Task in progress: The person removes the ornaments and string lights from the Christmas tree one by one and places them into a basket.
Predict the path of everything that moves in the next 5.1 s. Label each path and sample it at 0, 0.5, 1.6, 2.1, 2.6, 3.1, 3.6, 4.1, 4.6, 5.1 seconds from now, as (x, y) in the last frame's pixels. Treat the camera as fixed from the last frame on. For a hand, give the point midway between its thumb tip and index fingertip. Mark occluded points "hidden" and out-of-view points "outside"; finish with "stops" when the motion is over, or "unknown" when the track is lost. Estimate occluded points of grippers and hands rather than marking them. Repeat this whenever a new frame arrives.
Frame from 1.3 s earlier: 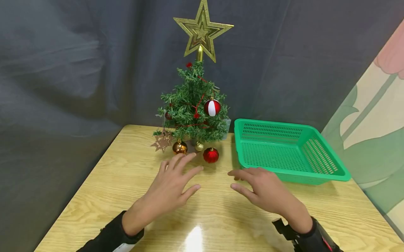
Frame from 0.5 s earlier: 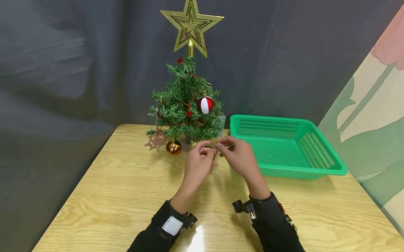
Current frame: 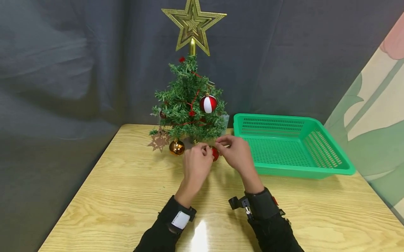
red ribbed ball ornament: (214, 153) (215, 156) (213, 159) (215, 154) (218, 155) (219, 161) (225, 158) (226, 156) (223, 148) (227, 148)
left hand: (213, 145) (215, 142) (215, 143) (217, 141) (221, 139) (225, 141) (230, 145) (230, 146) (225, 141) (226, 141)
right hand: (219, 143) (217, 144) (216, 145) (219, 141) (222, 139) (225, 141) (231, 137) (231, 140) (223, 148) (228, 147)

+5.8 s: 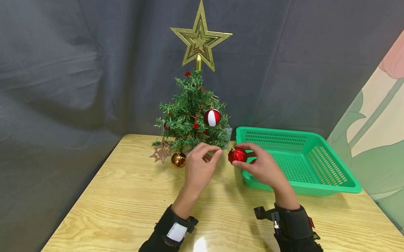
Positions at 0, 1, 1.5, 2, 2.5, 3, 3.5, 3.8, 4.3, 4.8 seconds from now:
red ribbed ball ornament: (237, 156) (268, 158) (272, 162) (256, 160) stops
left hand: (226, 151) (204, 147) (199, 152) (200, 150) (205, 150) stops
right hand: (239, 155) (269, 157) (275, 162) (268, 154) (220, 154) (206, 148) (206, 148) (206, 149) (206, 147) (209, 148)

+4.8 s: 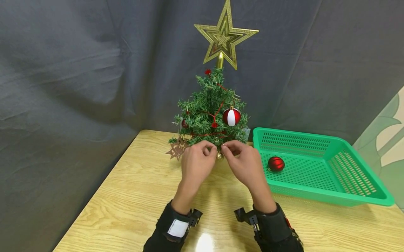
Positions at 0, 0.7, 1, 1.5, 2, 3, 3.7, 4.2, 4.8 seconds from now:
small gold glitter ball ornament: (220, 155) (223, 155) (226, 156) (226, 155) (227, 153) (226, 150) (239, 145) (275, 141) (299, 159)
left hand: (220, 148) (226, 148) (231, 148) (234, 151) (236, 154) (236, 151) (230, 148) (220, 144) (214, 141)
right hand: (226, 148) (230, 148) (232, 147) (234, 146) (235, 146) (231, 153) (242, 148) (278, 142) (301, 159)

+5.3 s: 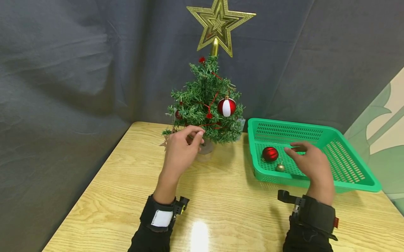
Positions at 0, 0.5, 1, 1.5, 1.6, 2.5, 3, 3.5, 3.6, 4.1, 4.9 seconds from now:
red and white striped ball ornament: (227, 107) (227, 107) (227, 107) (227, 107) (227, 107) (226, 109) (227, 105) (229, 104) (230, 103) (229, 102) (237, 99)
left hand: (209, 133) (207, 131) (211, 131) (218, 116) (219, 111) (230, 107) (230, 103) (232, 103) (232, 103) (231, 101) (237, 103)
right hand: (293, 147) (281, 139) (264, 128) (245, 116) (243, 112) (237, 112) (237, 109) (240, 109) (240, 109) (239, 107) (247, 105)

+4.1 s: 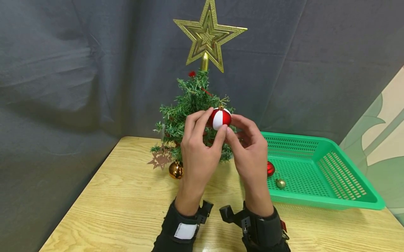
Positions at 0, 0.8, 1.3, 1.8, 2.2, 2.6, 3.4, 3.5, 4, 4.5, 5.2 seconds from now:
red and white striped ball ornament: (221, 118) (229, 116) (236, 117) (230, 119) (228, 120) (229, 118) (247, 125) (252, 124) (274, 125) (283, 141) (278, 164)
left hand: (223, 118) (230, 120) (227, 119) (226, 110) (225, 115) (225, 118) (229, 121) (229, 122) (224, 127) (217, 127) (216, 127)
right hand: (232, 123) (241, 120) (240, 122) (234, 123) (232, 123) (238, 121) (255, 123) (259, 122) (281, 123) (291, 138) (282, 157)

